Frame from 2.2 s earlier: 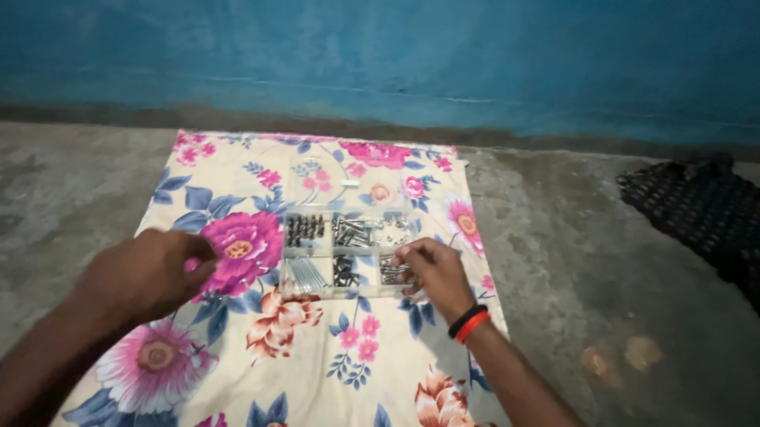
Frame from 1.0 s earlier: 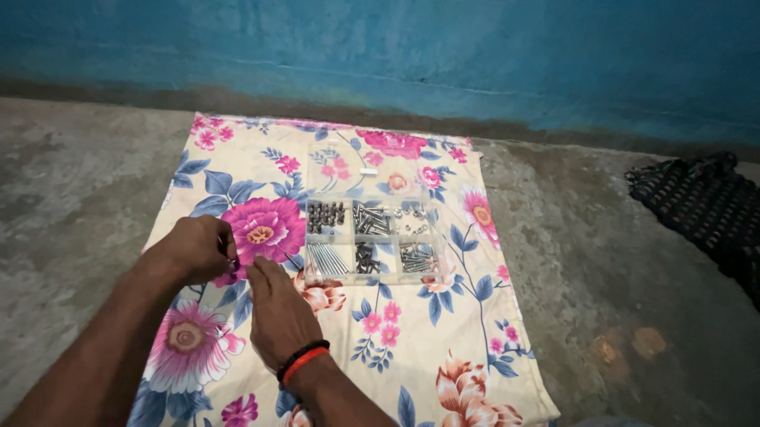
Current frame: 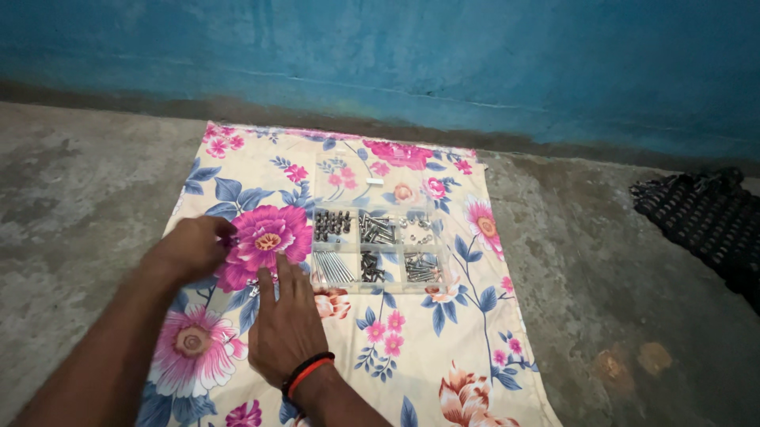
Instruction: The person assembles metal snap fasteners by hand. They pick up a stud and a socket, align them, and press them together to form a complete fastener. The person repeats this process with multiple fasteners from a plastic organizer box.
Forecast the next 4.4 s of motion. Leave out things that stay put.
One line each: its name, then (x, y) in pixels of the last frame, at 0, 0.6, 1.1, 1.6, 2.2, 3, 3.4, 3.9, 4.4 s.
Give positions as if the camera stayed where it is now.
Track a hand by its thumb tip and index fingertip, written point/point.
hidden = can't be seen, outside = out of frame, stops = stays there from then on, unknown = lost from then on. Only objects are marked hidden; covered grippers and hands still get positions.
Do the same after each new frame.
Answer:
silver bolt: hidden hidden hidden (347, 331) (386, 282) (420, 256) (398, 251) (397, 252) (393, 259)
left hand: (227, 250)/(232, 235) (214, 262)/(216, 256) (220, 274)/(212, 265) (242, 275)/(237, 268) (291, 301)/(290, 295) (378, 258)/(379, 252) (375, 265)/(374, 255) stops
right hand: (259, 321)/(266, 270) (255, 319)/(274, 275) (341, 383)/(316, 338) (359, 336)/(350, 330) (399, 287)/(395, 281) (424, 264)/(410, 245) (419, 262)/(409, 249) (418, 265)/(409, 254) (414, 268)/(405, 257)

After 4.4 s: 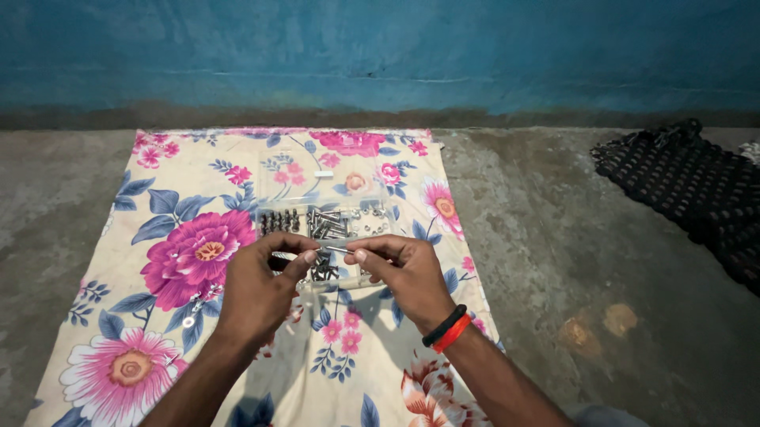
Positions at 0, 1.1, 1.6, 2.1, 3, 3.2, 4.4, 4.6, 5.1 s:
silver bolt: (336, 249) (342, 252) (343, 263) (339, 261) hidden hidden hidden hidden hidden
small silver nut: (317, 250) (330, 252) (338, 265) hidden hidden hidden hidden hidden hidden
left hand: (314, 256)/(316, 249) (326, 258)/(322, 251) (337, 270)/(331, 266) (337, 270)/(321, 266) (320, 300)/(318, 264) (320, 300)/(318, 264) (282, 308)/(265, 253) (279, 279)/(268, 247) (266, 252)/(236, 231)
right hand: (360, 256)/(350, 245) (355, 261)/(344, 255) (349, 268)/(341, 259) (348, 260)/(336, 261) (393, 220)/(386, 212) (398, 220)/(387, 207) (385, 282)/(386, 247) (351, 273)/(352, 245) (362, 332)/(364, 320)

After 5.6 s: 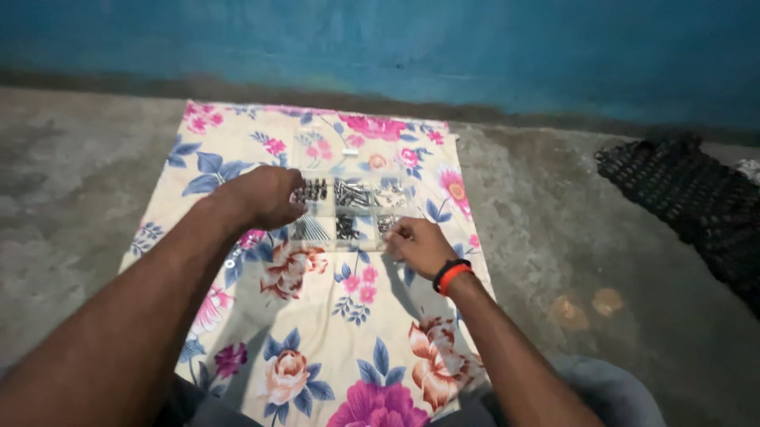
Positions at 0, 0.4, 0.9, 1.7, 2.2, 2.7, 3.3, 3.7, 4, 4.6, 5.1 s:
bunch of small silver nuts: (245, 222) (245, 222) (245, 222) hidden hidden hidden (323, 222) (332, 214) stops
left hand: (299, 211)/(295, 192) (300, 209)/(297, 179) (249, 192)/(247, 166) (199, 215)/(181, 223) (222, 263)/(220, 255) (209, 262)/(215, 246) (259, 215)/(262, 213) (236, 193)/(228, 188) (215, 199)/(222, 185) (223, 211)/(220, 201) (216, 247)/(208, 250)
right hand: (390, 236)/(388, 241) (360, 258)/(363, 253) (357, 252)/(362, 251) (242, 233)/(237, 200) (295, 263)/(276, 245) (310, 256)/(299, 247) (348, 254)/(326, 232) (342, 246)/(326, 230) stops

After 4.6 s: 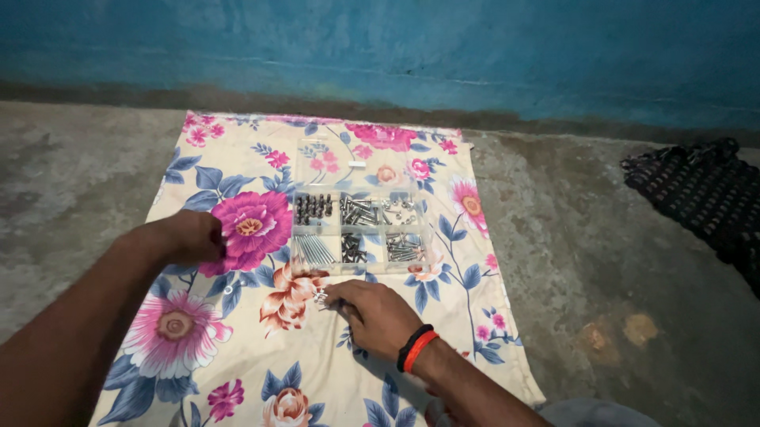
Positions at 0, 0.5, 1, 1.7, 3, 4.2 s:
left hand: (218, 259)/(216, 248) (208, 304)/(200, 307) (218, 318)/(215, 311) (255, 290)/(261, 287) (308, 291)/(308, 286) (323, 296)/(321, 286)
right hand: (345, 307)/(328, 294) (344, 305)/(327, 292) (340, 333)/(309, 301) (353, 319)/(318, 295) (338, 308)/(331, 295) (342, 296)/(341, 291)

